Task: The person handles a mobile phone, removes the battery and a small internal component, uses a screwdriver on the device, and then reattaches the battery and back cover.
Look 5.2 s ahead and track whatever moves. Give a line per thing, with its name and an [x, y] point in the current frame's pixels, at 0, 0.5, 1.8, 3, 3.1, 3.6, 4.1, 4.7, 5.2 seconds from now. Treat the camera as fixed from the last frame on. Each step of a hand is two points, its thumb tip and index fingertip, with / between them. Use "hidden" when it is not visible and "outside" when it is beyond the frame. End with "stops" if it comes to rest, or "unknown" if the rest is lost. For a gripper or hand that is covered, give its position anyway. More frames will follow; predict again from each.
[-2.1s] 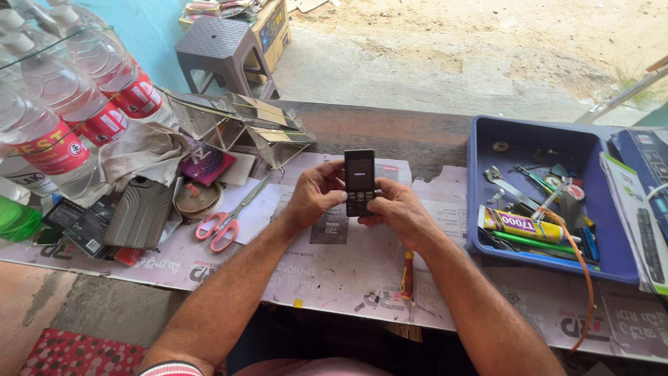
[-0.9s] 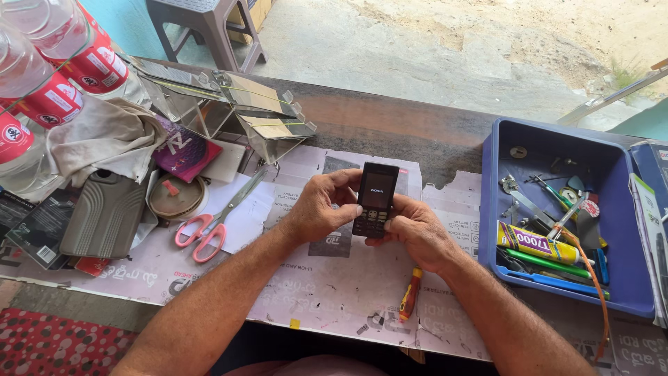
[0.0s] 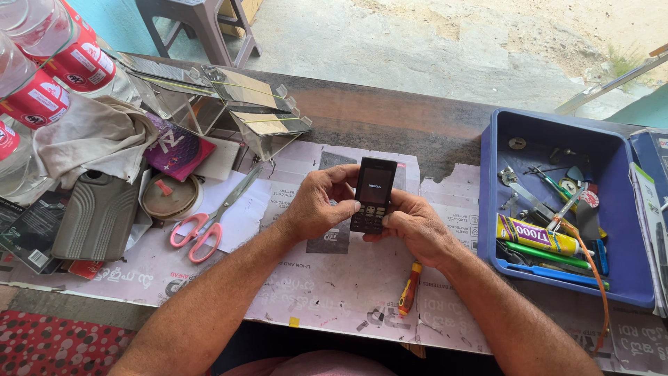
right hand: [389, 223]/[365, 201] [390, 223]/[365, 200] [389, 222]/[365, 201] [391, 224]/[366, 202] [390, 224]/[366, 202] [396, 206]/[365, 198] [401, 191]/[368, 201] stops

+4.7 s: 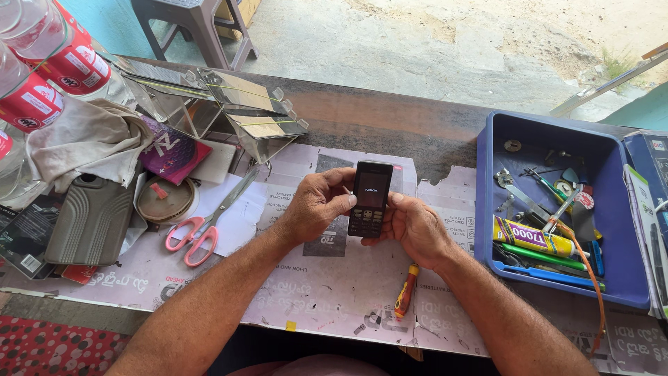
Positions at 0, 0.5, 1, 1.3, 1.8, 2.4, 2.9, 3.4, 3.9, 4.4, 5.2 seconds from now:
right hand: [397, 193]/[365, 205] [396, 194]/[364, 204] [392, 196]/[364, 207] [381, 201]/[365, 213] [391, 201]/[369, 213] [372, 212]/[397, 186] [383, 202]/[382, 177] [389, 201]/[388, 178] [393, 196]/[394, 173] stops

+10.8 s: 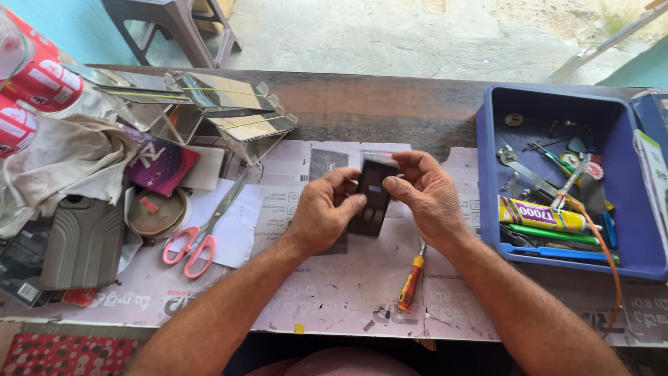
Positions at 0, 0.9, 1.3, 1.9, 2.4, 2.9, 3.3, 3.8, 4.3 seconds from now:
black Nokia keypad phone: [372, 198] [346, 192] [359, 210] [363, 201] [367, 189] [380, 169] [371, 179] [360, 189] [359, 201]
black phone back cover: hidden [347, 192] [359, 210] [362, 199] [365, 185] [380, 164] [372, 175] [362, 190] [362, 202]
left hand: [361, 199]/[366, 178] [329, 168]/[368, 174] [349, 178]/[377, 204] [365, 201]/[376, 188] [365, 207]/[370, 182] [355, 189]/[358, 166] [346, 182]/[340, 146] [348, 191]/[341, 162] [351, 206]/[335, 195]
right hand: [387, 187]/[390, 161] [353, 231]/[359, 188] [373, 209]/[376, 172] [387, 191]/[379, 170] [387, 193]/[387, 165] [409, 169]/[412, 153] [371, 209]/[392, 149] [386, 196]/[358, 181] [384, 214]/[361, 193]

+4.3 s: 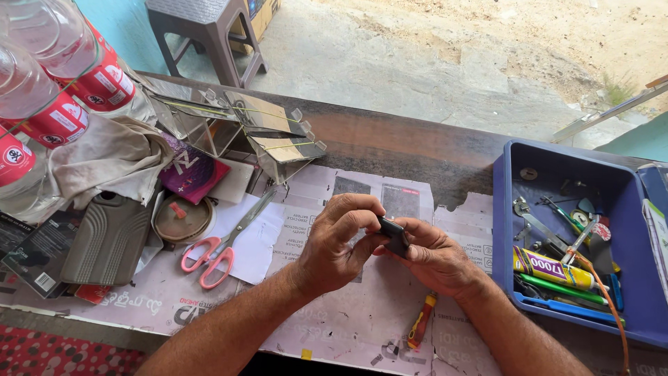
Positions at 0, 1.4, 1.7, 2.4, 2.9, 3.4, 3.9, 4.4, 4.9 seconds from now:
black Nokia keypad phone: [391, 235] [390, 222] [405, 207] [401, 230] [408, 230] [407, 229] [402, 229] [388, 222] [394, 213]
black phone back cover: [394, 236] [377, 235] [380, 236] hidden hidden hidden hidden hidden hidden
red phone battery: hidden [380, 211] [393, 199] hidden hidden hidden hidden [374, 232] hidden
left hand: [386, 239]/[375, 227] [389, 236]/[364, 207] [383, 220]/[360, 207] [365, 204]/[377, 196] [388, 242]/[388, 217] [389, 244]/[392, 222] [399, 257]/[397, 217] [375, 218]/[395, 237] [399, 238]/[392, 198]
right hand: [411, 250]/[389, 226] [409, 220]/[390, 207] [428, 206]/[409, 194] [410, 234]/[423, 226] [412, 221]/[433, 198] [411, 219]/[431, 199] [409, 220]/[425, 201] [389, 248]/[397, 226] [407, 235]/[402, 214]

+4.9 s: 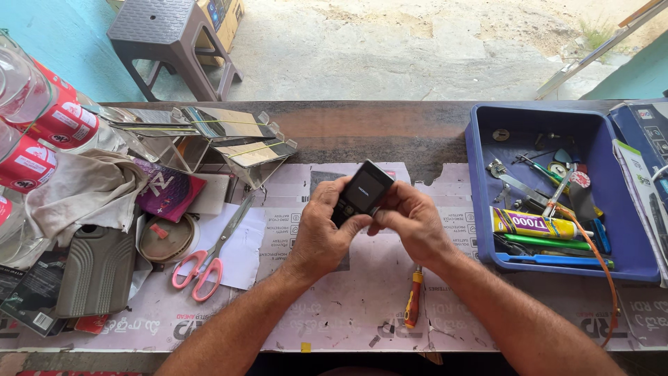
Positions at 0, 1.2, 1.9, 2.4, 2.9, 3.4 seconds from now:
black Nokia keypad phone: [360, 196] [358, 199] [355, 208] [339, 193] [339, 196] [348, 272]
red phone battery: hidden hidden [354, 225] [392, 216] [428, 207] [428, 207]
red and yellow screwdriver: [415, 290] [415, 290] [415, 290] [415, 290] [396, 297] [375, 216]
left hand: [368, 219]/[355, 182] [365, 228]/[357, 192] [338, 196]/[368, 211] [326, 186]/[350, 195] [337, 195]/[351, 198] [345, 264]/[352, 253]
right hand: [378, 215]/[370, 196] [382, 203]/[371, 196] [359, 229]/[374, 218] [415, 196]/[411, 194] [421, 289]/[405, 283] [371, 212]/[379, 201]

